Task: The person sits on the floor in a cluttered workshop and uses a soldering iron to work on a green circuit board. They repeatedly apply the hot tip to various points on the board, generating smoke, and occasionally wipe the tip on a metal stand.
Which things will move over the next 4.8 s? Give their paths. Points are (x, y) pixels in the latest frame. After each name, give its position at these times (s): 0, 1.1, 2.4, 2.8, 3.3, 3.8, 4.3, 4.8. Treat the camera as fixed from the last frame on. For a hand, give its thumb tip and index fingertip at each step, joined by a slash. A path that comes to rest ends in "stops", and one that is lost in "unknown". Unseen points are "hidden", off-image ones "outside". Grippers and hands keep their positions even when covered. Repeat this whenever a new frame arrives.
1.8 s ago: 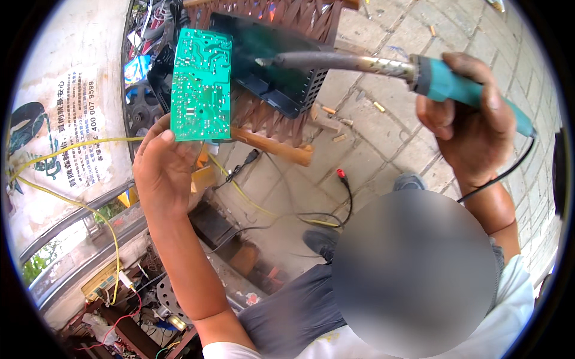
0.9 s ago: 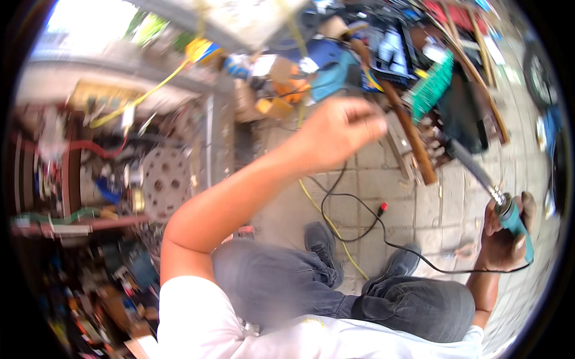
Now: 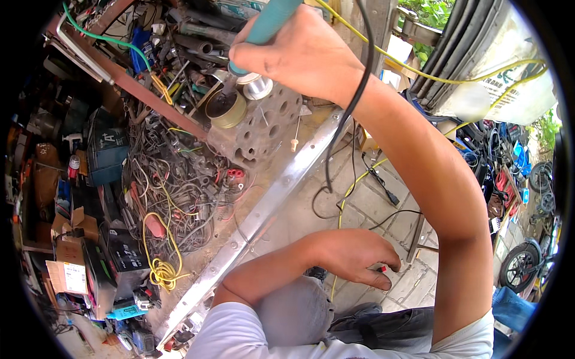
teal soldering iron: (244, 58) (341, 126) (340, 125) (324, 94) (237, 74) (491, 292) (451, 307) (449, 292)
left hand: (384, 289)/(392, 269) (378, 306)/(390, 287) unknown
right hand: (248, 61)/(261, 61) (358, 111)/(354, 126) (360, 109)/(353, 123) (338, 83)/(341, 94) (245, 41)/(263, 62) (500, 299)/(495, 292) (453, 318)/(450, 314) (443, 301)/(450, 299)

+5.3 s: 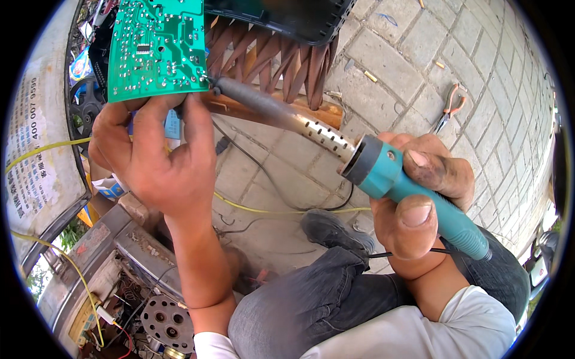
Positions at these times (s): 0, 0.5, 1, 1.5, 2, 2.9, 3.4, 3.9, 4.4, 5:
teal soldering iron: (370, 167) (368, 179) (360, 189) (376, 178) (375, 170) (389, 173) (394, 171) (379, 160) (383, 152) (388, 152)
green circuit board: (158, 45) (161, 45) (160, 44) (164, 42) (165, 39) (165, 41) (167, 38) stops
left hand: (188, 99)/(176, 88) (189, 97)/(178, 89) (190, 98)/(183, 87) (198, 94)/(186, 83) (198, 89)/(183, 82) (198, 91)/(184, 84) (198, 89)/(183, 81) (198, 92)/(185, 84) (201, 87)/(189, 81) (201, 83)/(189, 78)
right hand: (395, 234)/(409, 165) (392, 251)/(414, 170) (380, 250)/(416, 182) (393, 221)/(409, 176) (402, 223)/(414, 164) (413, 245)/(428, 173) (422, 235)/(431, 177) (410, 221)/(421, 163) (426, 203)/(420, 148) (433, 197)/(424, 146)

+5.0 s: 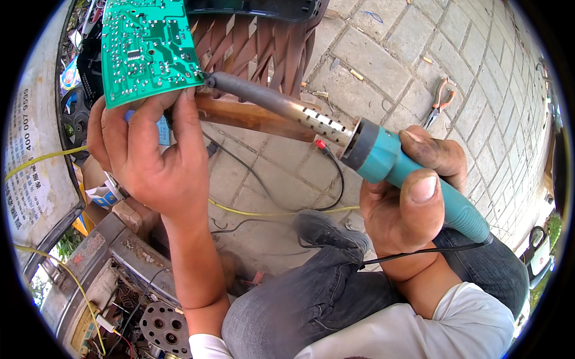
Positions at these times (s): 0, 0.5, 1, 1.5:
teal soldering iron: (368, 151) (385, 152) (395, 153) (398, 153)
right hand: (416, 195)/(407, 143) (426, 206)/(419, 147) (443, 195)/(429, 127) (443, 202)/(435, 132)

